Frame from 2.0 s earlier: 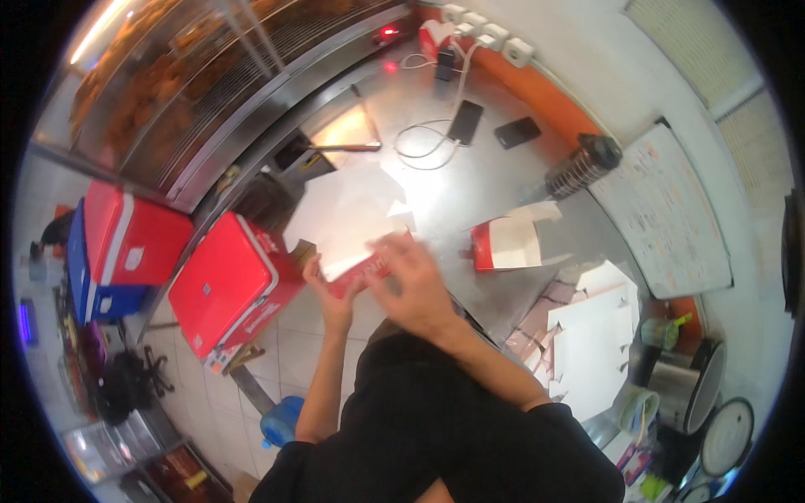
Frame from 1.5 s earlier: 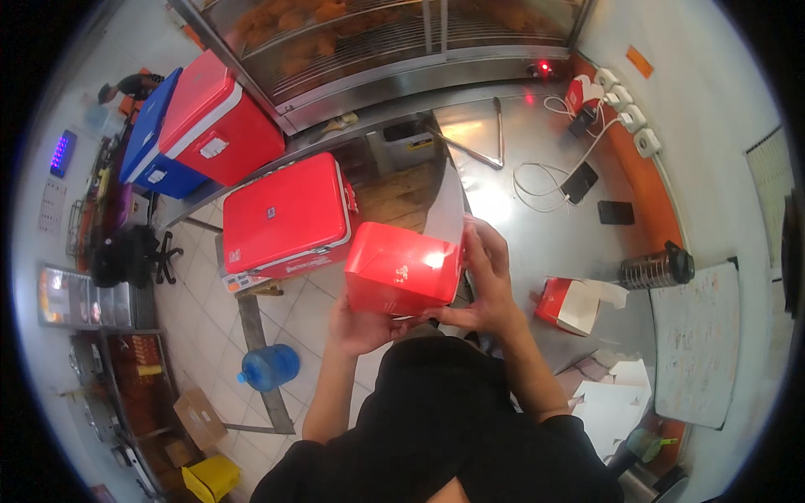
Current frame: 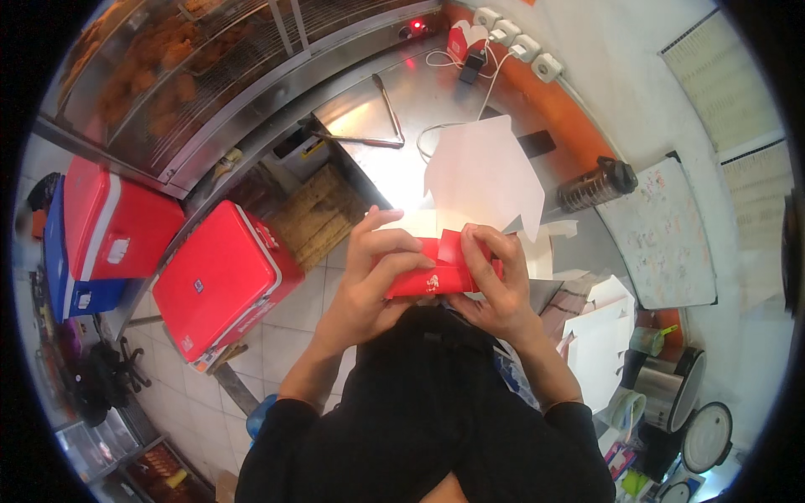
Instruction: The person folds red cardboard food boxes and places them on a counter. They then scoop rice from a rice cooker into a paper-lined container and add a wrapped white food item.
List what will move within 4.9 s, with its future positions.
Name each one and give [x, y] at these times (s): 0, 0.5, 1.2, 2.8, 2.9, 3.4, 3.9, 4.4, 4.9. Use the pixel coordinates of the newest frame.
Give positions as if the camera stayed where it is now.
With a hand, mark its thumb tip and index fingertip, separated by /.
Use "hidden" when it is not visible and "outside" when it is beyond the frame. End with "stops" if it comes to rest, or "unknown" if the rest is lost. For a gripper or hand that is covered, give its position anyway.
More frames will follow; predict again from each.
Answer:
red cardboard food box: [447, 245] [452, 243] [455, 244] [404, 298] [396, 283] [378, 262] [386, 253] [413, 236] [402, 234]
left hand: [426, 293]/[429, 266] [443, 295]/[439, 258] [439, 287]/[446, 273] [364, 340]/[374, 290] [378, 330]/[377, 290] [381, 309]/[363, 283] [379, 309]/[361, 285] [406, 274]/[385, 242] [399, 276]/[376, 241]
right hand: [449, 285]/[456, 233] [452, 285]/[470, 221] [473, 254]/[479, 228] [436, 331]/[442, 286] [440, 311]/[445, 269] [432, 253]/[417, 242] [434, 277]/[440, 254] [493, 240]/[500, 209] [529, 265]/[531, 253]

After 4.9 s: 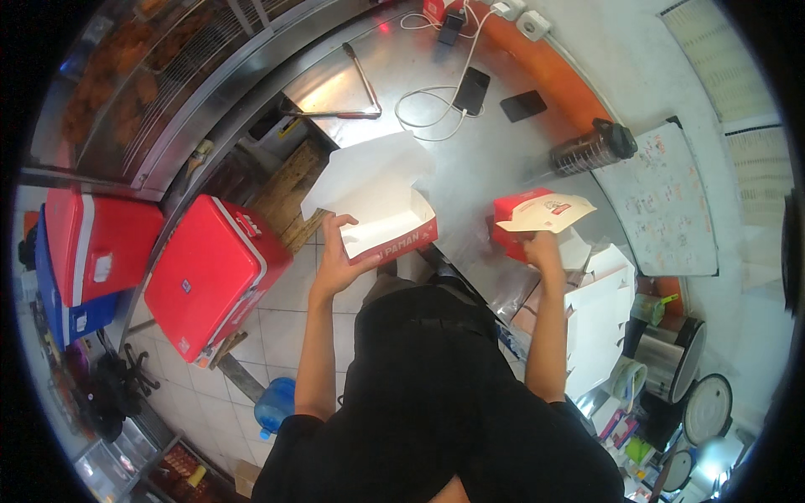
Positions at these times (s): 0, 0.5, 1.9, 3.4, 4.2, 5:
red cardboard food box: [377, 214] [391, 213] [388, 295] [413, 200] [491, 228] [533, 250]
red cardboard food box: [541, 226] [593, 211] [409, 267] [430, 162] hidden hidden
left hand: [377, 258]/[350, 223] [383, 260]/[365, 218] [365, 258]/[379, 214] [361, 216]/[356, 157] [379, 219]/[427, 199] [445, 229]/[478, 199]
right hand: [518, 235]/[520, 222] [580, 222]/[578, 206] [396, 249]/[383, 225] [439, 231]/[446, 221] [523, 282]/[581, 213] [561, 321]/[595, 236]

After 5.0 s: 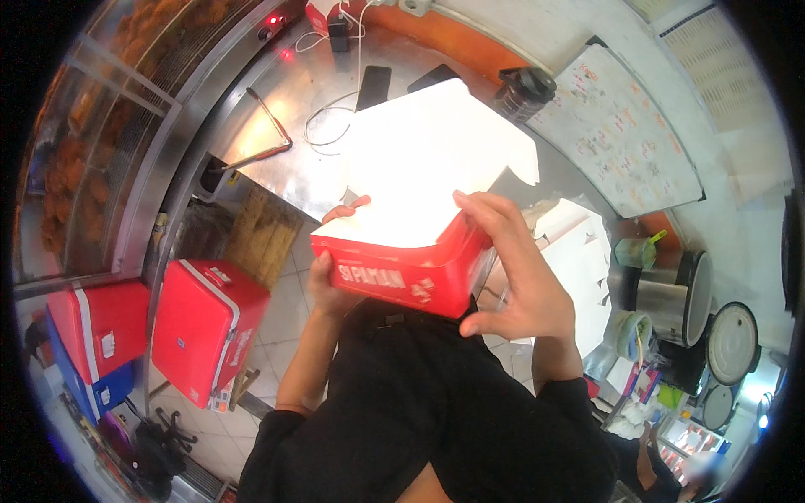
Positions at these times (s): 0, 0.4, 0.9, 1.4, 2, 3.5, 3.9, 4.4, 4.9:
red cardboard food box: [405, 245] [522, 142] [421, 153] [372, 269] [345, 296] [307, 314] [315, 340] [325, 323] [248, 318]
red cardboard food box: [362, 202] [362, 202] [352, 251] [234, 354] [216, 377] [142, 399] [171, 398] [181, 405] [169, 405]
left hand: [313, 249]/[355, 206] [416, 250]/[396, 217] [353, 264]/[345, 261] [318, 326]/[295, 275] [313, 335]/[298, 297] [319, 384]/[287, 341] [329, 412]/[307, 356] [344, 373]/[314, 320] [186, 354]/[203, 271]
right hand: [454, 315]/[461, 211] [577, 207]/[563, 164] [469, 242]/[458, 192] [433, 322]/[423, 305] [403, 322]/[395, 284] [317, 340]/[292, 318] [339, 388]/[314, 367] [333, 353]/[324, 342] [233, 264]/[201, 262]

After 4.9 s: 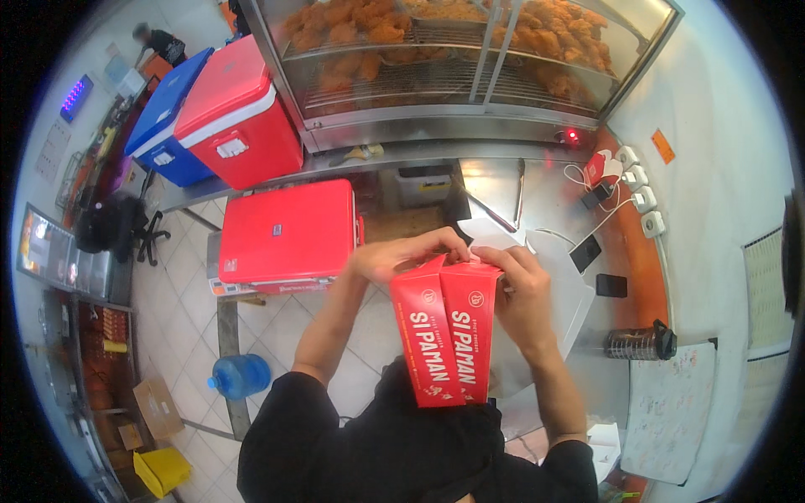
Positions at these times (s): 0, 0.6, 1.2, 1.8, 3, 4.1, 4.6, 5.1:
red cardboard food box: [470, 327] [471, 362] [460, 355] [439, 361] hidden hidden hidden hidden
red cardboard food box: [425, 333] [414, 358] [391, 372] [360, 377] [448, 312] [506, 287] [542, 294] [582, 369]
left hand: [404, 292]/[463, 258] [434, 280]/[435, 299] [412, 315]/[428, 299] [383, 303]/[397, 310] [449, 367]/[451, 299] [476, 353]/[487, 341] [493, 365]/[502, 334] [518, 332]/[532, 292]
right hand: [487, 282]/[479, 256] [463, 319]/[460, 299] [465, 326]/[449, 297] [427, 325]/[423, 306] [499, 329]/[499, 274] [505, 303]/[518, 293] [510, 317]/[513, 319] [541, 300]/[547, 302]

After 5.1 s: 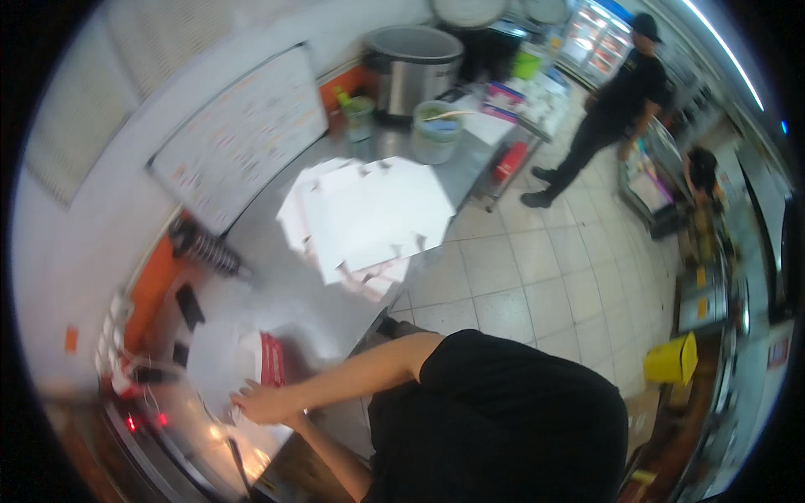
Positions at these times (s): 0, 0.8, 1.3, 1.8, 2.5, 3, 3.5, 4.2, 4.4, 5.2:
red cardboard food box: [255, 365] [268, 330] stops
red cardboard food box blank with white inside: [375, 216] [374, 211] [369, 205] [372, 199] [288, 252] [326, 271] [337, 296] [347, 274] [383, 274] [391, 255]
left hand: [287, 385]/[252, 403] [337, 352]/[313, 347] [377, 271]/[377, 252] [368, 253]/[369, 247] [309, 264]/[276, 266] [305, 304]/[277, 302] [300, 319]/[277, 317] [306, 280]/[303, 266] [290, 265]/[306, 247] [396, 298]/[398, 283]
right hand: [250, 413]/[246, 404] [420, 213]/[432, 200] [411, 191]/[419, 172] [412, 184]/[406, 176] [366, 270]/[331, 214] [421, 336]/[404, 294] [432, 305]/[422, 284] [405, 287]/[381, 258] [398, 256]/[379, 231] [423, 203]/[410, 199]

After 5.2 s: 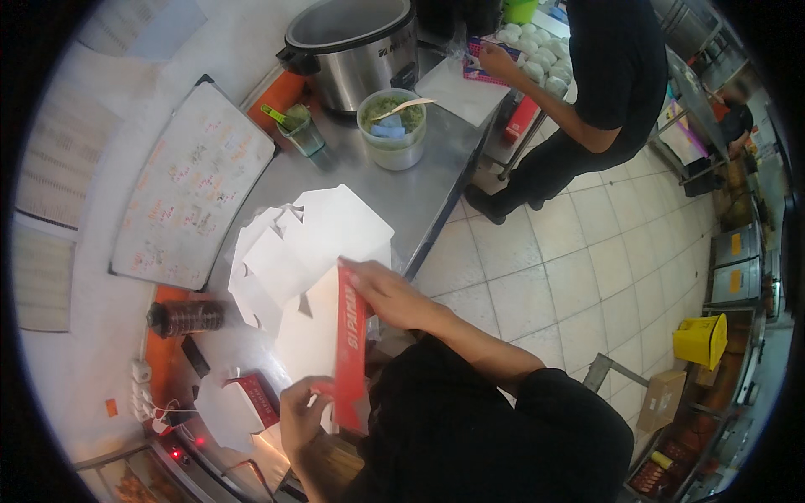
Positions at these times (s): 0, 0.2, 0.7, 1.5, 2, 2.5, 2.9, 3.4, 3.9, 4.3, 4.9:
red cardboard food box blank with white inside: [327, 342] [329, 325] [321, 329] [286, 357] [304, 374] [297, 312] [326, 328] [302, 320] [306, 333] [294, 350] [279, 344]
left hand: [332, 394]/[333, 378] [325, 374]/[323, 364] [327, 362]/[318, 352] [308, 371]/[299, 360] [342, 394]/[307, 376] [331, 379]/[330, 374] [351, 399]/[323, 384] [343, 388]/[327, 387] [361, 382]/[331, 386] [356, 391]/[258, 384] [256, 372]/[277, 338]
right hand: [350, 280]/[343, 264] [356, 316]/[342, 270] [363, 359]/[366, 334] [333, 362]/[328, 345] [327, 410]/[307, 390] [335, 359]/[315, 321] [335, 367]/[320, 330] [313, 368]/[299, 322] [317, 363]/[309, 326] [320, 354]/[299, 322] [313, 377]/[269, 312]

